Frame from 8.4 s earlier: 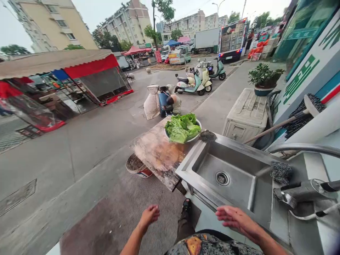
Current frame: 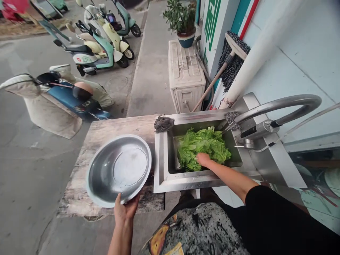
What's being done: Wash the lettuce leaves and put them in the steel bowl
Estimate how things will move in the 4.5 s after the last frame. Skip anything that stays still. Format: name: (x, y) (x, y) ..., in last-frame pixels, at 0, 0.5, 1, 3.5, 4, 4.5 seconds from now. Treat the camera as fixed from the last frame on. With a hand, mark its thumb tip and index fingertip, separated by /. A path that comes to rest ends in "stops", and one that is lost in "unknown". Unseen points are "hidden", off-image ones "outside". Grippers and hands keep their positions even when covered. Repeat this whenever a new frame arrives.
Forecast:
narrow lettuce leaf: hidden (204, 145) (207, 143) (207, 137) (207, 134) (163, 138)
left hand: (126, 193)/(128, 188) (200, 148)/(201, 149) (208, 146)/(204, 143) (210, 147)/(212, 147) (209, 147)/(210, 149) (162, 149)/(159, 149)
right hand: (199, 161)/(200, 161) (210, 146)/(210, 145) (212, 144)/(214, 143) (206, 146)/(210, 149) (210, 139)/(206, 142) (210, 147)/(208, 145)

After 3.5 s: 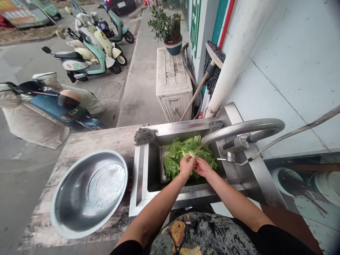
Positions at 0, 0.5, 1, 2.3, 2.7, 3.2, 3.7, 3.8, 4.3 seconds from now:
narrow lettuce leaf: (191, 147) (192, 144) (139, 153) (99, 190) stops
left hand: (194, 158)/(195, 159) (193, 159)/(195, 160) (136, 167)/(135, 165) (183, 164)/(179, 163) (185, 159)/(184, 156) (182, 153)/(180, 156) (188, 158)/(176, 152) (187, 159)/(176, 151) (186, 156)/(176, 149)
right hand: (191, 157)/(195, 160) (195, 149)/(192, 153) (197, 156)/(195, 154) (196, 153)/(191, 148) (194, 153)/(192, 150) (189, 155)/(189, 150) (191, 157)/(191, 146) (191, 157)/(191, 145) (190, 156)/(192, 150)

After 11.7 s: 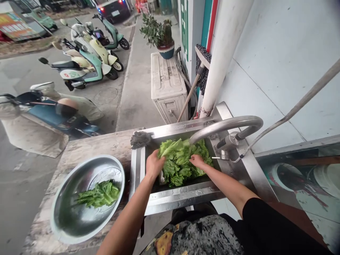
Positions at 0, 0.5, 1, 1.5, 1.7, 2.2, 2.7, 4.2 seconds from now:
broad lettuce leaf: (171, 149) (102, 194) stops
pale-stemmed lettuce leaf: hidden (193, 151) (189, 161) (188, 156) (189, 155) (189, 149) (191, 153) (194, 154)
left hand: (163, 157)/(162, 154) (110, 188)/(98, 183) (186, 156)/(183, 154) (189, 155)/(183, 155) (190, 155)/(184, 153) (191, 155)/(186, 153) stops
right hand: (190, 161)/(189, 160) (188, 162)/(186, 162) (188, 162)/(190, 165) (209, 152)/(208, 155) (208, 151)/(208, 156) (207, 151)/(208, 157) (208, 153)/(208, 157) (209, 154)/(210, 157)

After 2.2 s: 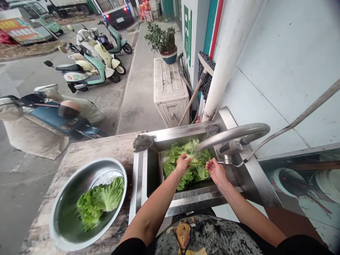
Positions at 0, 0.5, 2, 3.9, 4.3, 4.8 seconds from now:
pale-stemmed lettuce leaf: (191, 153) (193, 157) (196, 158) (192, 157) (195, 159) (195, 163)
right hand: (210, 155)/(211, 162) (211, 157)/(211, 162) (212, 159)/(213, 162) (196, 157)/(197, 156) (194, 159)/(197, 153) (195, 160)/(196, 156)

